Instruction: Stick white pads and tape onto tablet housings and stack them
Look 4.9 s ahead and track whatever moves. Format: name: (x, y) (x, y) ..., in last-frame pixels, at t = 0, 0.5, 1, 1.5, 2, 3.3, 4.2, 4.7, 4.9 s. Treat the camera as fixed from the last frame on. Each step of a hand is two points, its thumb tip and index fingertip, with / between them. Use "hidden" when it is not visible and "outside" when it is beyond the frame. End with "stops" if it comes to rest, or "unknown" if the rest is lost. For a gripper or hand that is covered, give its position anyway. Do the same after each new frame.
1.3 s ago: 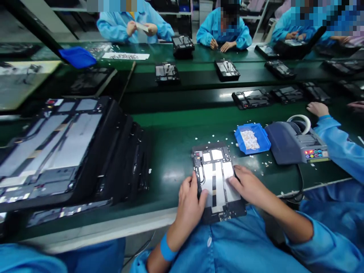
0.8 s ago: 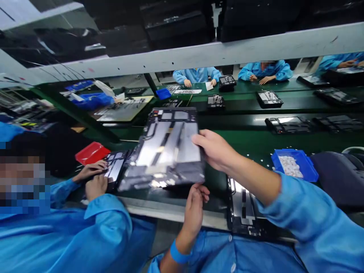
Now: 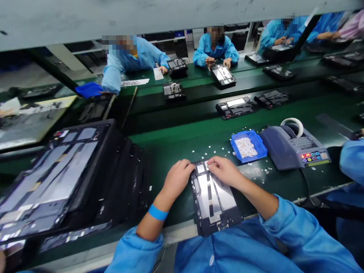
left hand: (191, 170)/(197, 171) (190, 173)/(187, 170) (194, 174)/(189, 168) (193, 174)/(191, 167) (192, 174)/(191, 169) (191, 173)/(188, 168) (174, 169)/(174, 164) unknown
right hand: (209, 167)/(206, 166) (196, 169)/(195, 172) (197, 171)/(195, 172) (197, 172)/(195, 173) (196, 173)/(195, 174) (197, 172)/(198, 174) (230, 157)/(227, 158) (197, 165)/(200, 171) (196, 165)/(199, 169)

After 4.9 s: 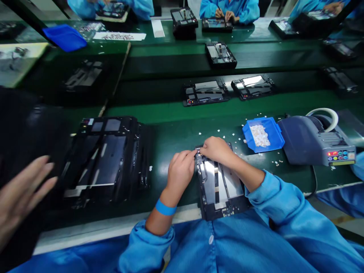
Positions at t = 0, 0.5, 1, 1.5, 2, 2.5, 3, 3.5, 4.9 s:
black tablet housing with silver panel: (221, 183) (221, 182) (213, 179) (216, 177) (224, 184) (220, 182) stops
left hand: (193, 158)/(199, 152) (193, 160)/(199, 154) (200, 148)/(197, 145) (199, 147)/(193, 143) (227, 165)/(224, 163) (197, 157)/(198, 161) (198, 151)/(200, 155) (200, 147)/(201, 152) (200, 151)/(197, 146)
right hand: (202, 149)/(204, 153) (208, 157)/(199, 154) (254, 162)/(246, 159) (327, 162)/(325, 166) (227, 166)/(225, 169) (209, 153)/(202, 150) stops

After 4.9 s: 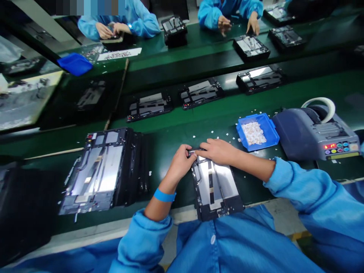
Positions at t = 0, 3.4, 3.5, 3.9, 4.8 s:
black tablet housing with silver panel: (216, 184) (83, 173) stops
black tablet housing with silver panel: (260, 78) hidden (217, 79) (207, 157) (218, 200)
black tablet housing with silver panel: (202, 92) hidden (197, 169) (212, 188) hidden

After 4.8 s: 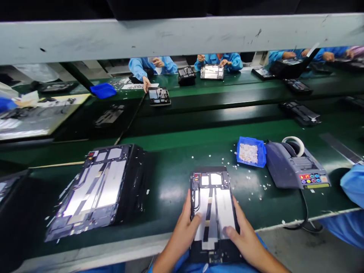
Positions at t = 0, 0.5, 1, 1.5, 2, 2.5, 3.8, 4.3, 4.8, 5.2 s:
left hand: (197, 210)/(189, 189) (192, 176)/(201, 174) (191, 181)/(195, 180) (195, 184)/(196, 186) (196, 183)/(197, 185) (195, 180)/(192, 182) (190, 182)/(191, 181) (190, 179)/(194, 176) (191, 181)/(198, 175) (189, 177)/(197, 174)
right hand: (227, 228)/(232, 198) (234, 201)/(232, 185) (198, 178)/(196, 179) (198, 181)/(195, 182) (217, 172)/(215, 175) (204, 180)/(203, 183) (241, 160)/(239, 163) (203, 172)/(204, 178) (202, 173)/(204, 178) (205, 183)/(197, 180)

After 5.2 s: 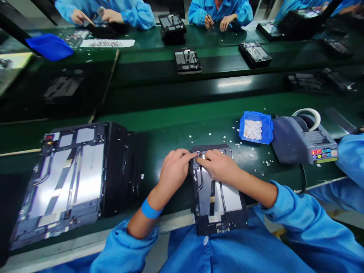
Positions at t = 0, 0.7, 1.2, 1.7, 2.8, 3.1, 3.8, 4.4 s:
left hand: (187, 158)/(196, 154) (197, 151)/(191, 151) (195, 152)/(189, 150) (231, 171)/(227, 163) (192, 164)/(193, 168) (194, 163)/(195, 166) (193, 158)/(194, 161) (193, 154)/(194, 160)
right hand: (205, 163)/(196, 160) (263, 162)/(260, 160) (314, 162)/(313, 166) (243, 167)/(243, 171) (206, 159)/(201, 157) stops

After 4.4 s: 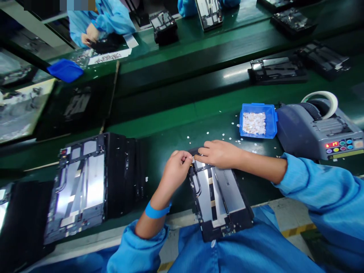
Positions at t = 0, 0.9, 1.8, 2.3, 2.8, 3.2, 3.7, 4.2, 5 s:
black tablet housing with silver panel: (220, 196) (220, 195) (207, 207) (67, 190) stops
black tablet housing with silver panel: hidden hidden hidden (217, 202) (217, 196) stops
left hand: (190, 157)/(191, 162) (191, 163)/(187, 158) (168, 203)/(169, 186) (167, 187)/(169, 175) (187, 167)/(192, 165) (191, 171)/(191, 166) (189, 172)/(191, 171) stops
right hand: (204, 158)/(199, 159) (203, 159)/(197, 159) (209, 193)/(202, 164) (128, 157)/(127, 149) (208, 160)/(203, 159) (194, 164)/(192, 167) (193, 170)/(191, 170) (203, 160)/(203, 164) (198, 169)/(197, 173)

